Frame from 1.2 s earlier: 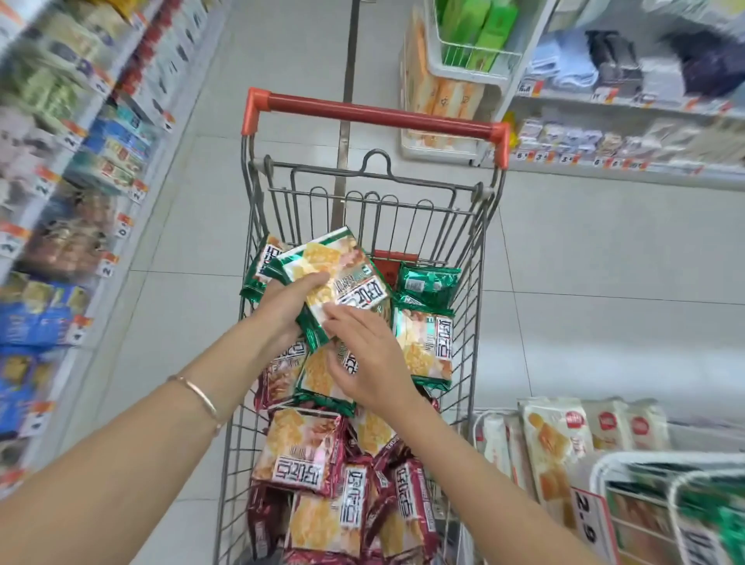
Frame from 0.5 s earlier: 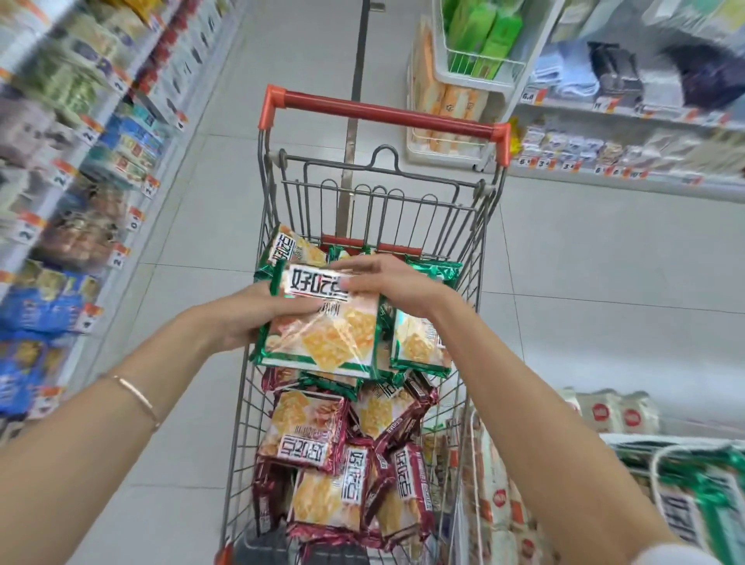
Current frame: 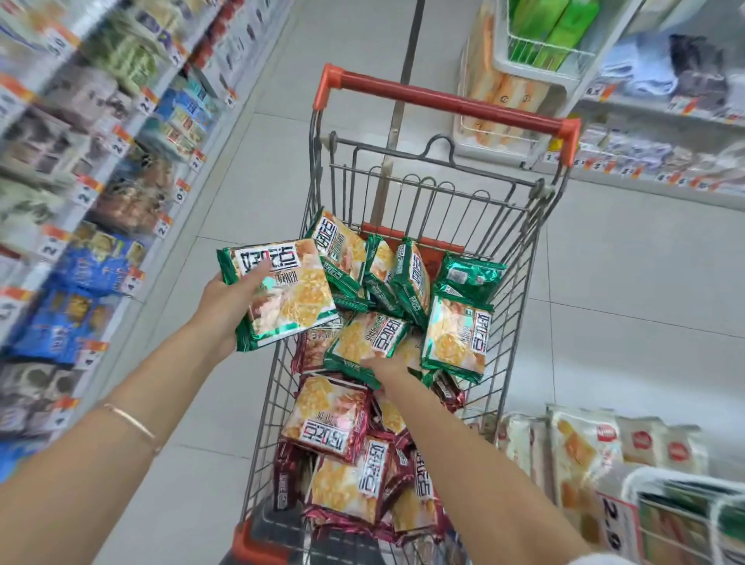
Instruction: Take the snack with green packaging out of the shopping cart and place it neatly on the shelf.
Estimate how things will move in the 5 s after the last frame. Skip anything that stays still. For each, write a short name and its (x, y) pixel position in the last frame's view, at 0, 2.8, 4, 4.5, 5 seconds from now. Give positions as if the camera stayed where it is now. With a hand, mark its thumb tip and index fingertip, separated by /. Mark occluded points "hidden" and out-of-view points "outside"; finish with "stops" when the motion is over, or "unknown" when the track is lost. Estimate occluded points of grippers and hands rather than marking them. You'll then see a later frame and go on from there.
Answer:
green biscuit packet: (368, 345) outside hidden hidden hidden

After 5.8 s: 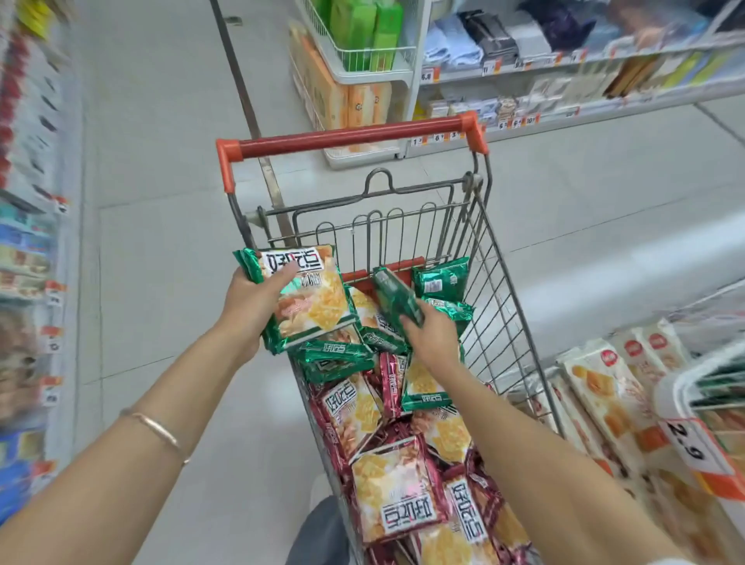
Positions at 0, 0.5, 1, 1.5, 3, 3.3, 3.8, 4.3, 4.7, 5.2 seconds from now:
green biscuit packet: (298, 297) (370, 303) (492, 407) outside hidden outside stops
green biscuit packet: (398, 297) (414, 274) (540, 394) outside outside outside stops
left hand: (295, 263)/(285, 262) (352, 256)/(374, 276) (543, 393)/(522, 389) outside outside outside outside (409, 457)/(400, 419) (292, 391)/(291, 378) (270, 359)/(266, 358)
right hand: (400, 318)/(411, 304) (394, 294)/(404, 277) (555, 400)/(543, 368) outside outside outside outside (538, 533)/(551, 463) (398, 409)/(397, 350) (328, 350)/(319, 302)

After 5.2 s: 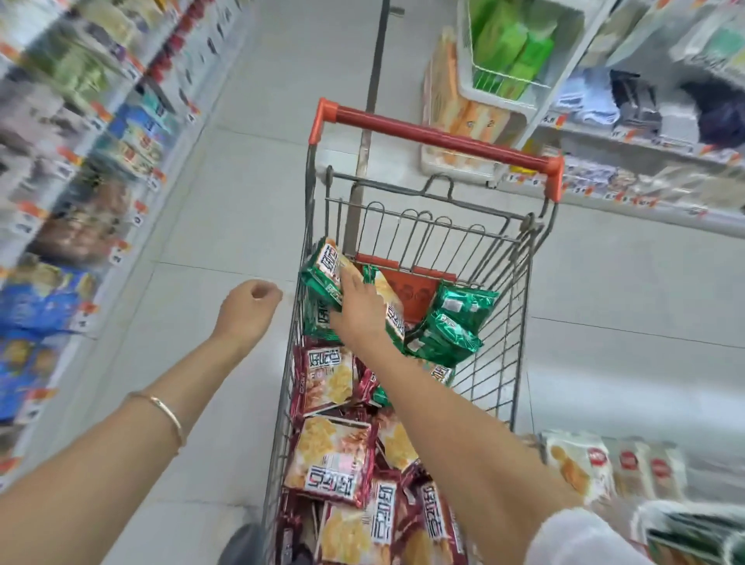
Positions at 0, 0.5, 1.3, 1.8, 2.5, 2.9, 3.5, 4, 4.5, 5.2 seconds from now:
green biscuit packet: (331, 273) (292, 283) (342, 302) (334, 397) outside hidden hidden hidden hidden hidden
green biscuit packet: (388, 305) (379, 300) (397, 313) (385, 422) outside hidden hidden hidden hidden hidden
left hand: (280, 292)/(278, 291) (283, 262)/(288, 269) (345, 269)/(341, 296) (343, 355)/(345, 380) outside unknown
right hand: (332, 313)/(344, 269) (374, 339)/(403, 288) (394, 236)/(403, 266) (400, 373)/(407, 420) outside unknown

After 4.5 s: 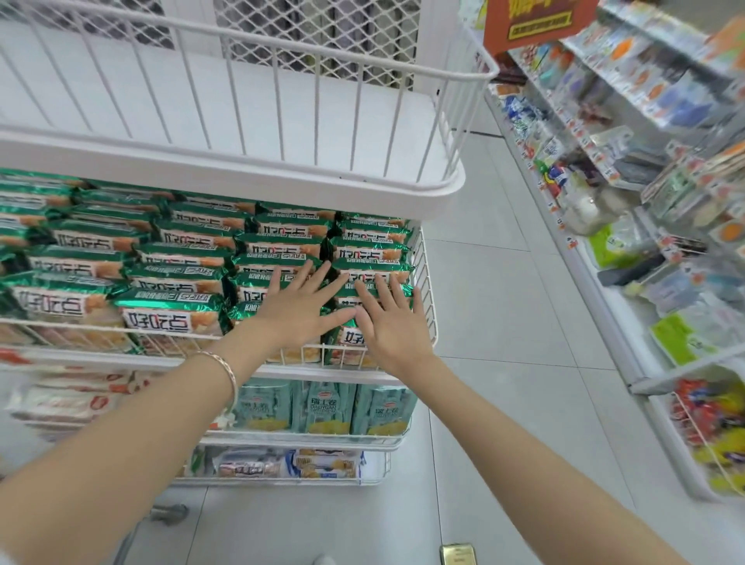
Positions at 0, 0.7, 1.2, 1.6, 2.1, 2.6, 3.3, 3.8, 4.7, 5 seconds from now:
green biscuit packet: outside outside outside outside outside outside outside outside (106, 216) (94, 218)
green biscuit packet: outside outside outside outside outside outside outside outside (97, 168) (84, 174)
left hand: (355, 312)/(347, 272) (186, 314)/(168, 274) outside outside outside outside outside outside (97, 188)/(50, 125) (76, 196)/(48, 132)
right hand: (355, 308)/(357, 282) (289, 293)/(293, 268) outside outside outside outside outside outside (109, 192)/(146, 160) (90, 182)/(160, 142)

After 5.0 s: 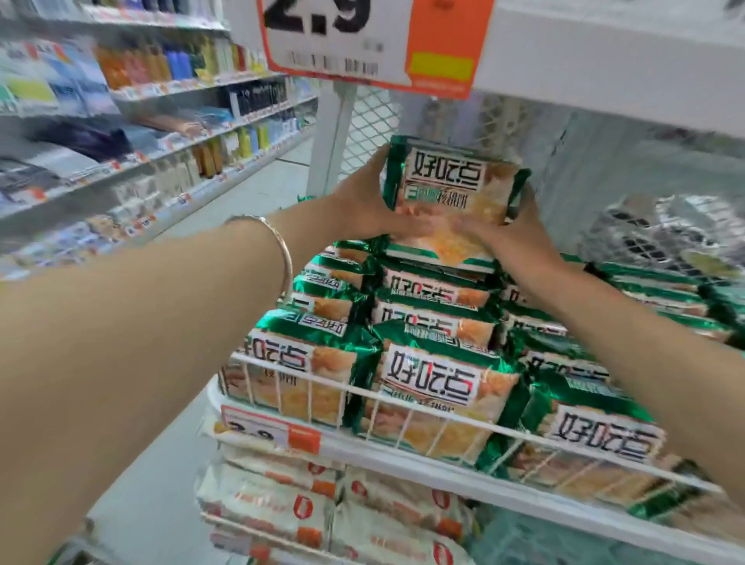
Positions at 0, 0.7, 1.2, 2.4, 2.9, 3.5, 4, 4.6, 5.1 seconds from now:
green biscuit packet: (452, 203) hidden hidden hidden hidden hidden hidden hidden (456, 178)
green biscuit packet: outside outside outside outside outside outside outside outside (54, 529)
green biscuit packet: outside outside outside outside outside outside outside outside (64, 363)
left hand: (432, 229)/(399, 158) outside outside outside outside outside outside unknown
right hand: (451, 213)/(519, 176) outside outside outside outside outside outside outside (117, 287)/(241, 287)

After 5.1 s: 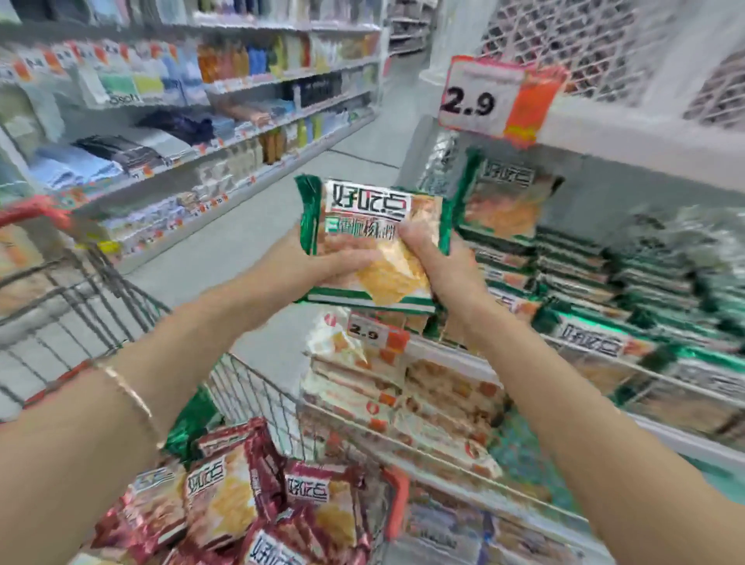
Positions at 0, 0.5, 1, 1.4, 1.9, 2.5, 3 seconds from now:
green biscuit packet: (363, 302) (531, 192) (528, 191) (515, 196) hidden hidden hidden
green biscuit packet: (375, 242) (525, 230) (516, 229) (509, 237) hidden hidden hidden
green biscuit packet: (143, 427) (143, 427) (143, 427) (143, 427) (143, 427) (166, 431) (78, 428)
left hand: (374, 262)/(374, 244) (509, 241)/(464, 165) (505, 252)/(485, 171) (321, 280)/(313, 248) outside outside outside/(60, 440)
right hand: (389, 218)/(397, 232) (513, 250)/(585, 193) (488, 269)/(520, 206) (402, 315)/(394, 273) (190, 456)/(172, 425) (174, 415)/(146, 400) (34, 427)/(86, 428)

